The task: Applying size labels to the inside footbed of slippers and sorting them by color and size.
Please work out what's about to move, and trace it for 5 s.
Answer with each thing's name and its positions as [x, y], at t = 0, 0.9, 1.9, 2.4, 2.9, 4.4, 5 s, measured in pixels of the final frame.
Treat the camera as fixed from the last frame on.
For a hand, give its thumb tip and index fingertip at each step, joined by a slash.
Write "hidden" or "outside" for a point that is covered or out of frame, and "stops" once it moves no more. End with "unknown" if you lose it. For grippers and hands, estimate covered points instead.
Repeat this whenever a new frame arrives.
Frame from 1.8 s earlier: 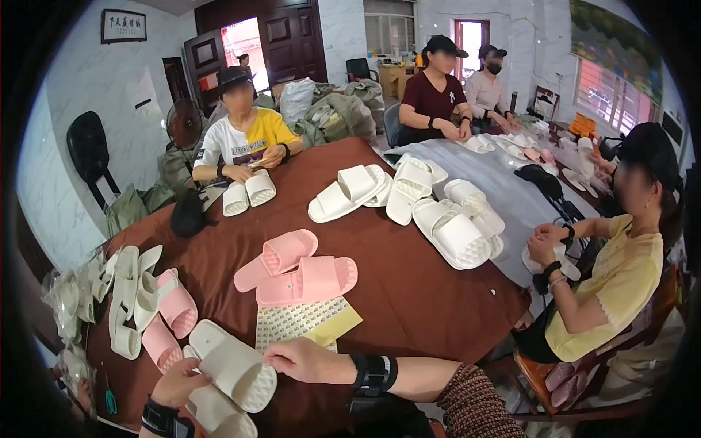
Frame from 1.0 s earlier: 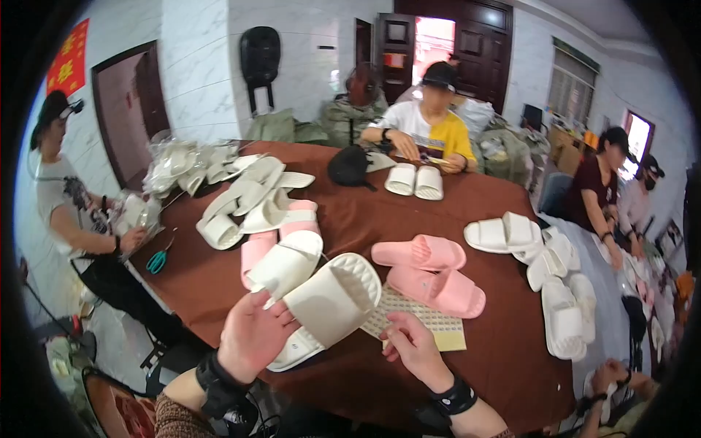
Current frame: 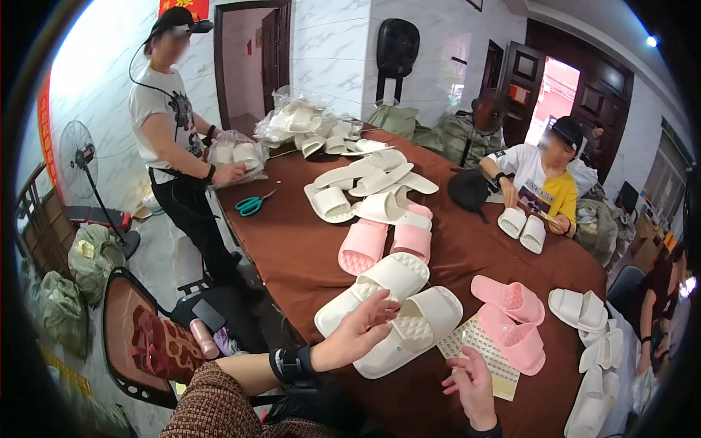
white slipper labelled 38: [372, 291] [372, 291] [372, 291] [372, 291] [381, 299] [388, 305] [392, 307]
white slipper labelled 40: [414, 331] [414, 331] [414, 331] [414, 331] [414, 331] [435, 315] [441, 324]
left hand: [388, 330]/[390, 293] [254, 265]/[270, 283] outside/[164, 436] [285, 360]/[317, 351] [345, 341]/[346, 311] [369, 361]/[370, 321] [367, 362]/[385, 334]
right hand: [456, 372]/[463, 349] [508, 348]/[483, 367] [418, 380]/[412, 388] [404, 390]/[402, 392] [408, 385]/[409, 377] [412, 384]/[418, 357] [415, 384]/[420, 372]

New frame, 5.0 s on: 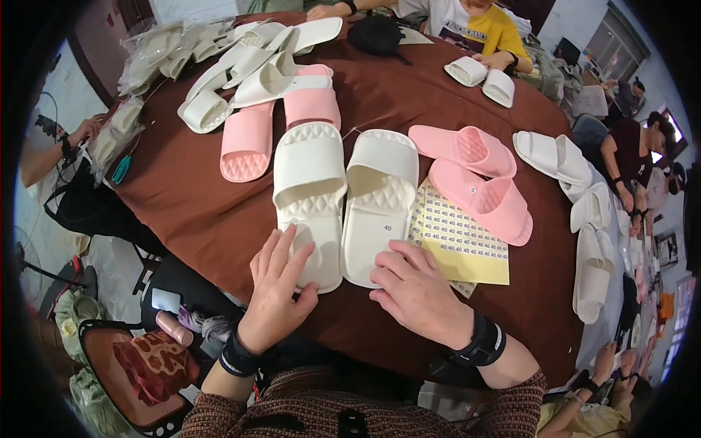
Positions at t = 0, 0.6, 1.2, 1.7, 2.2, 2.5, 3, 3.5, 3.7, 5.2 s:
white slipper labelled 38: [309, 205] [313, 198] [312, 198] [310, 194] [310, 199] [320, 205] [323, 229] [322, 220] stops
white slipper labelled 40: [380, 206] [382, 204] [379, 203] [379, 204] [372, 216] [380, 245] [395, 246] [395, 241] stops
left hand: [309, 287]/[311, 246] [354, 295]/[361, 267] [352, 301]/[364, 274] [340, 297]/[349, 267] [314, 273]/[318, 235] [317, 289]/[332, 267] [308, 304]/[315, 295] [361, 320]/[374, 300] [362, 321]/[375, 301] [362, 325]/[375, 302]
right hand: [378, 296]/[377, 280] [398, 232]/[397, 222] [399, 231]/[399, 224] [399, 234]/[399, 218] [380, 259]/[375, 238] [392, 288]/[385, 275] [415, 275]/[416, 267] [416, 274]/[410, 262] [415, 276]/[409, 263] [409, 267]/[405, 256]

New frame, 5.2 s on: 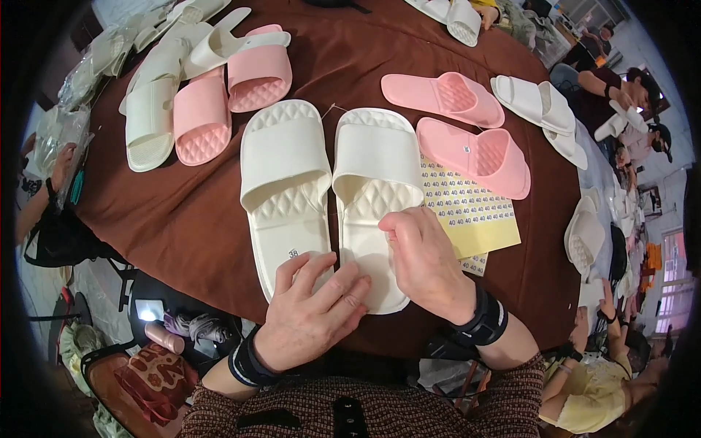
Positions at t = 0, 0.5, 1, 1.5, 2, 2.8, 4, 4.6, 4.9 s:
white slipper labelled 40: [378, 206] [379, 206] [380, 206] [381, 206] [382, 207] [383, 204] [391, 197] [383, 189] [386, 191]
left hand: [353, 309]/[364, 282] [353, 310]/[366, 283] [354, 309]/[366, 282] [356, 308]/[365, 281] [356, 309]/[365, 281] [358, 310]/[367, 283] [376, 302]/[379, 274] [377, 298]/[378, 283] [376, 295]/[377, 274]
right hand: [397, 236]/[391, 225] [401, 239]/[398, 226] [400, 241]/[389, 223] [402, 237]/[396, 225] [407, 246]/[398, 231] [394, 254]/[377, 238] [403, 237]/[400, 225] [405, 235]/[394, 216] [401, 233]/[391, 214]

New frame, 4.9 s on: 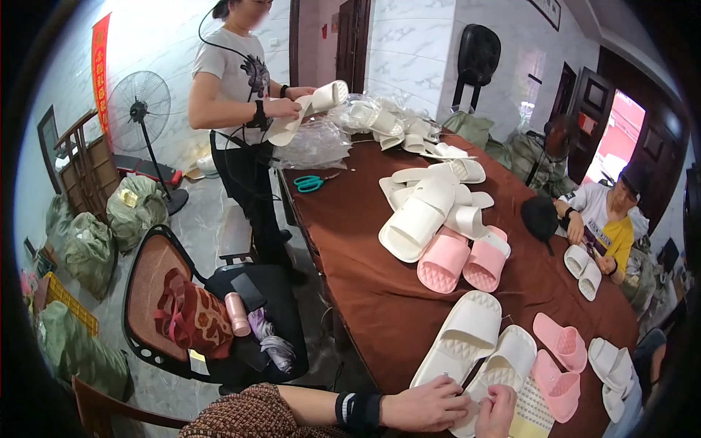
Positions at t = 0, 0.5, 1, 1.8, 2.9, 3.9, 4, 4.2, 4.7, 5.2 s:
white slipper labelled 38: [459, 343] [459, 341] [461, 345] [463, 350] [471, 345] [469, 384] [469, 388] [468, 398] outside outside
white slipper labelled 40: [499, 374] [500, 376] [491, 380] [492, 385] [504, 372] [511, 343] [503, 322] [536, 360] [518, 368] [566, 368]
left hand: [449, 425]/[463, 412] [450, 423]/[465, 410] [434, 380]/[449, 361] [425, 373]/[437, 348] [442, 353]/[453, 325] [380, 403]/[405, 396] [325, 323]/[341, 322] [412, 318]/[419, 316] [421, 328]/[430, 303] [454, 352]/[467, 337]
right hand: [489, 401]/[492, 388] [488, 401]/[492, 387] [516, 384]/[523, 370] [508, 347]/[518, 333] [542, 354]/[547, 338] [556, 324]/[571, 296] [559, 307]/[572, 280] [574, 345]/[578, 330] [512, 367]/[544, 326] [535, 393]/[560, 353]

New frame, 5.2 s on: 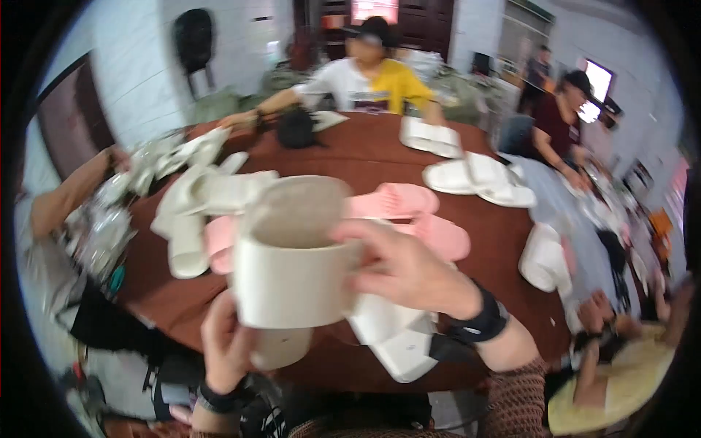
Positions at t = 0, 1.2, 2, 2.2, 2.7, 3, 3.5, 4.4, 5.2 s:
white slipper labelled 40: [291, 268] [477, 242] [477, 242] [477, 242] [477, 242] hidden hidden hidden hidden
white slide slipper: [235, 193] [243, 192] [286, 240] [335, 307] [348, 304] [333, 301] [295, 321] [285, 308] [280, 314]
white slide slipper: [206, 191] [215, 188] [248, 199] [307, 238] [361, 227] [359, 228] [395, 237] [347, 296] [343, 300]
left hand: [251, 314]/[251, 293] [199, 196]/[179, 192] [219, 219]/[203, 183] [280, 271]/[269, 202] [323, 351]/[283, 285] [313, 347]/[312, 319] [241, 321]/[251, 310] [258, 233]/[261, 236] [303, 341]/[307, 323]
right hand: [356, 284]/[337, 236] [551, 203]/[555, 191] [386, 256]/[379, 230] [336, 276]/[337, 232] [365, 243]/[365, 223] [363, 240]/[361, 227] [402, 228]/[404, 213] [350, 282]/[346, 251] [360, 305]/[351, 290]

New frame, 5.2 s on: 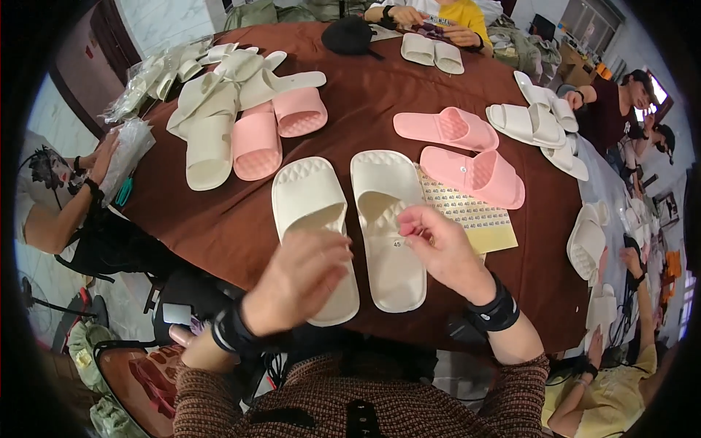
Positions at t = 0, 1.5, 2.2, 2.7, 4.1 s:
left hand: [336, 272]/[347, 252] [374, 306]/[382, 285] [372, 308]/[385, 286] unknown
right hand: [409, 237]/[403, 218] [406, 253]/[399, 237] [401, 256]/[395, 245] [402, 253]/[396, 241] [394, 200]/[398, 160]

